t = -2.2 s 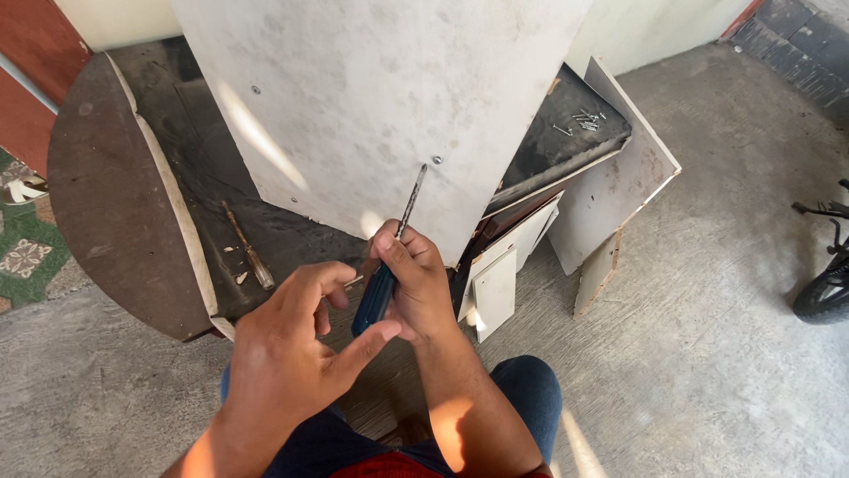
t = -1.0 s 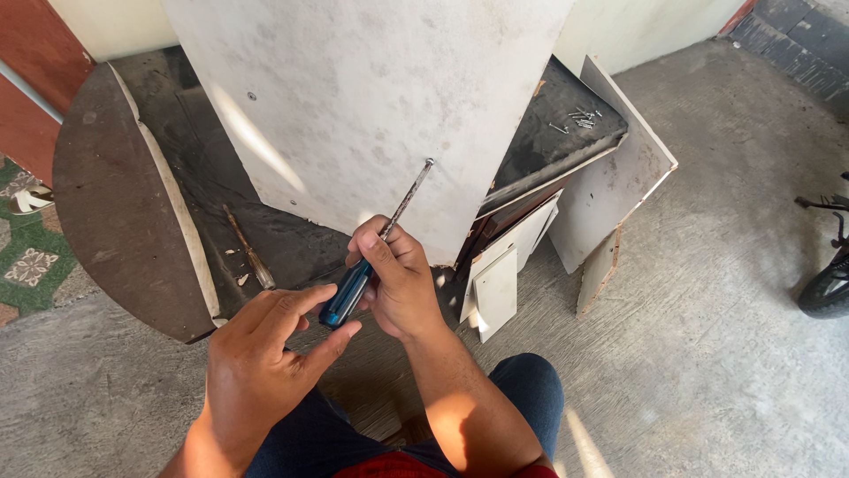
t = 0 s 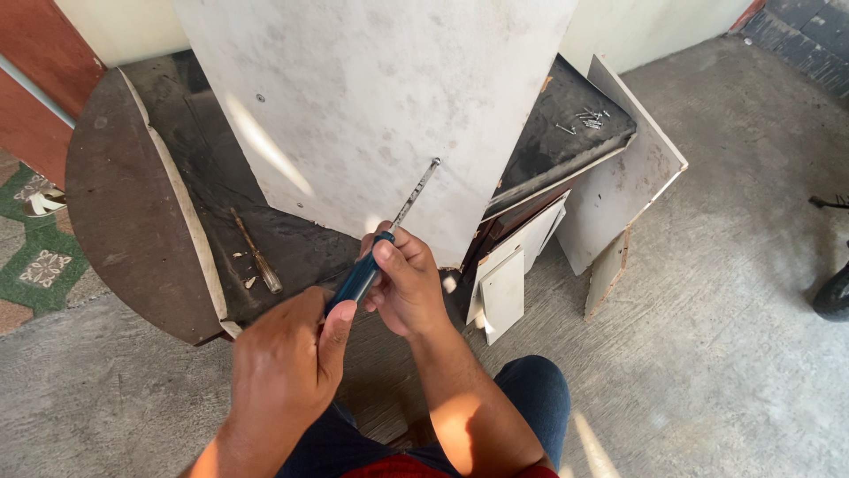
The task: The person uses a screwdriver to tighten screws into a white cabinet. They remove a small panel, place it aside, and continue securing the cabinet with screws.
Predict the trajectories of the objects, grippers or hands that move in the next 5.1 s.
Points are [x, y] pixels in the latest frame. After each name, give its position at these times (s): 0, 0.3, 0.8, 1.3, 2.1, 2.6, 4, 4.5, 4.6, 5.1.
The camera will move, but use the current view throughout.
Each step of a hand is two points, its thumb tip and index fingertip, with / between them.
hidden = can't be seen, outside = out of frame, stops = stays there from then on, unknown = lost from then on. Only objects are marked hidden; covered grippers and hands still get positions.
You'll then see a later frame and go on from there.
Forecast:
left hand: [351, 310]/[331, 327] [347, 310]/[341, 327] [370, 314]/[336, 330] [371, 312]/[343, 316] [370, 310]/[336, 317] [361, 276]/[336, 295] [370, 253]/[388, 280] [395, 247]/[399, 270] [373, 226]/[395, 260] [377, 234]/[395, 260]
right hand: [386, 238]/[365, 252] [391, 248]/[368, 258] [379, 239]/[376, 252] [375, 244]/[372, 260] [446, 235]/[429, 242] [469, 191]/[468, 175] [471, 194]/[467, 184] stops

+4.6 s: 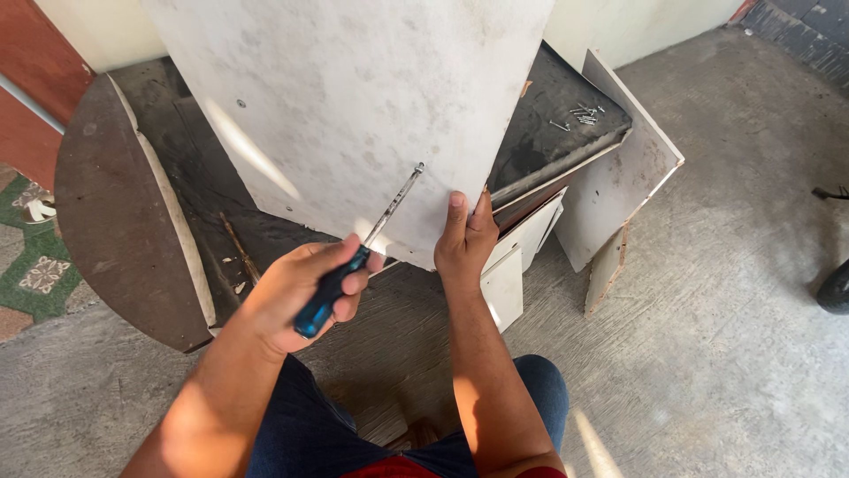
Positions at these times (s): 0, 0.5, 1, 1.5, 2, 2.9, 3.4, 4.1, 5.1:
left hand: [352, 231]/[376, 264] [358, 238]/[378, 264] [363, 238]/[390, 262] [366, 237]/[359, 225] [376, 327]/[327, 315] [353, 298]/[318, 304] [352, 294]/[328, 292] [339, 267]/[361, 297] [339, 252]/[363, 291]
right hand: [457, 195]/[453, 186] [456, 196]/[455, 183] [457, 206]/[462, 195] [384, 260]/[364, 251] [389, 243]/[369, 252] [476, 193]/[463, 226] [475, 196]/[461, 227] [472, 195]/[457, 226] [471, 195]/[447, 214]

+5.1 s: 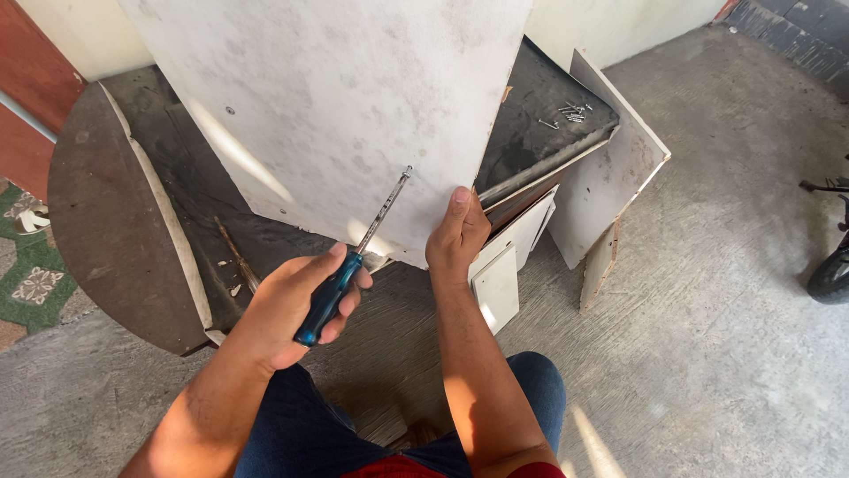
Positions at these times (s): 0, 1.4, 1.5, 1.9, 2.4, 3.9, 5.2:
blue-handled screwdriver: [354, 260] [330, 200] [313, 71] hidden hidden [361, 266] [359, 263]
left hand: [336, 249]/[360, 287] [331, 215]/[339, 247] [340, 92]/[307, 132] unknown
right hand: [463, 192]/[441, 211] [418, 201]/[387, 194] [418, 178]/[375, 170] [407, 171]/[387, 175] [428, 200]/[397, 196] [463, 160]/[457, 135] [463, 159]/[461, 133]

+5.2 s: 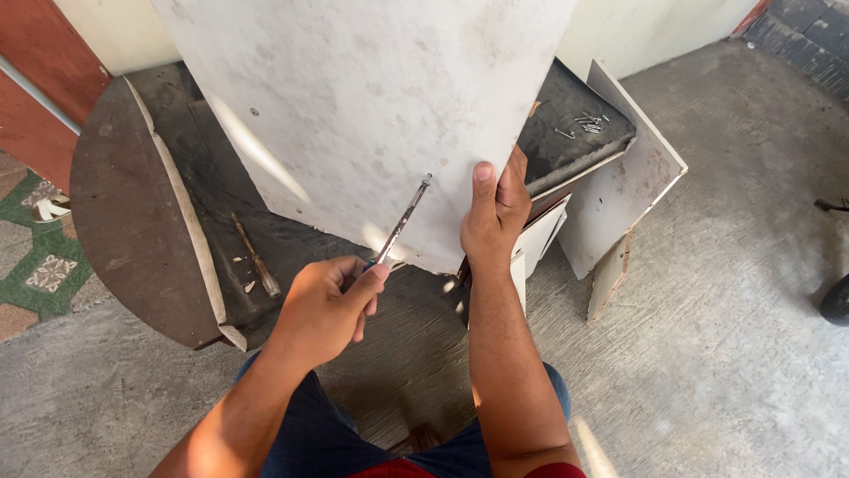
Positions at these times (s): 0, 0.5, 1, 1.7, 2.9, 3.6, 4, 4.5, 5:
left hand: [381, 270]/[376, 306] [376, 265]/[364, 289] [375, 270]/[377, 290] [372, 282]/[371, 297] [360, 308]/[341, 305] [367, 328]/[350, 346] [345, 316]/[349, 354] [345, 316]/[355, 355] [359, 327]/[357, 346]
right hand: [481, 170]/[479, 143] [478, 172]/[476, 145] [472, 180]/[475, 186] [475, 191]/[455, 211] [382, 264]/[370, 271] [384, 270]/[365, 272] stops

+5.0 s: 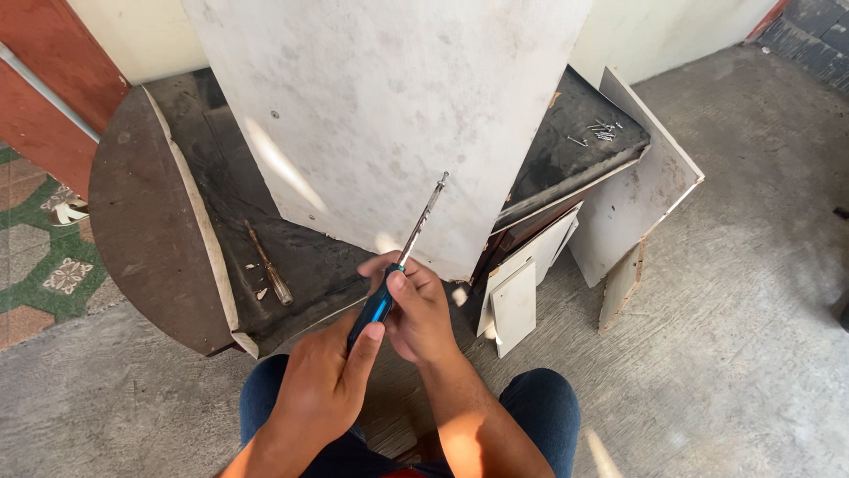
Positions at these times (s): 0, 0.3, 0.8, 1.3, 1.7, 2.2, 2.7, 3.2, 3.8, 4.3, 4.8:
left hand: [372, 326]/[370, 345] [359, 320]/[364, 349] [343, 302]/[368, 347] [361, 309]/[371, 345] [379, 325]/[361, 334] [379, 334]/[366, 344] [363, 319]/[369, 350] [359, 311]/[380, 348] [368, 314]/[374, 348] [385, 328]/[375, 344] [381, 330]/[366, 338]
right hand: [395, 272]/[373, 274] [391, 271]/[378, 281] [393, 268]/[374, 272] [397, 275]/[374, 274] [386, 265]/[380, 270] [397, 263]/[392, 278] [392, 265]/[381, 278] [398, 270]/[384, 276] [401, 276]/[377, 280] [395, 274]/[374, 270] [389, 268]/[381, 272]

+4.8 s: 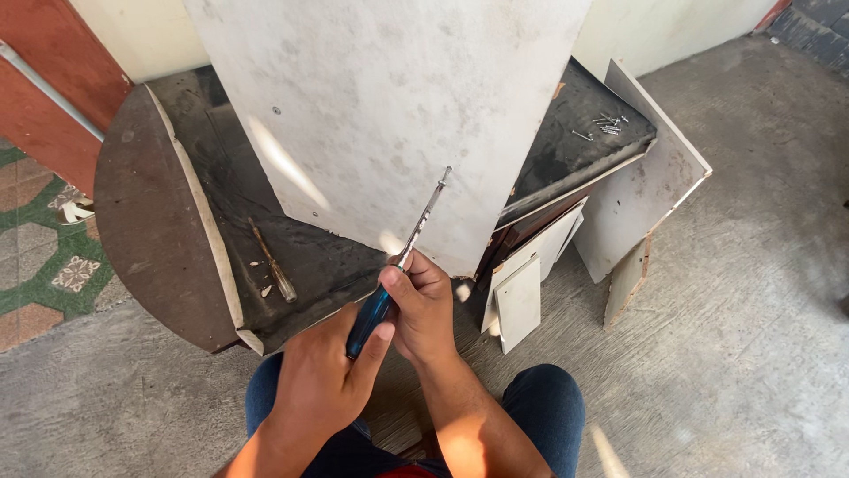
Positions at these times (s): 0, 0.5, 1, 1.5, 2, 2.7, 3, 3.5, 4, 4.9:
left hand: [383, 330]/[367, 338] [382, 329]/[358, 333] [375, 326]/[368, 338] [363, 308]/[380, 354] [363, 304]/[375, 358] [371, 324]/[366, 349] [354, 305]/[370, 351] [348, 302]/[367, 351] [367, 316]/[372, 357] [369, 325]/[366, 342]
right hand: [391, 268]/[383, 272] [392, 266]/[385, 273] [396, 269]/[385, 277] [400, 271]/[387, 280] [404, 272]/[387, 280] [390, 273]/[385, 279] [400, 283]/[380, 276] [398, 282]/[376, 274] [398, 278]/[380, 277] [384, 271]/[382, 280]

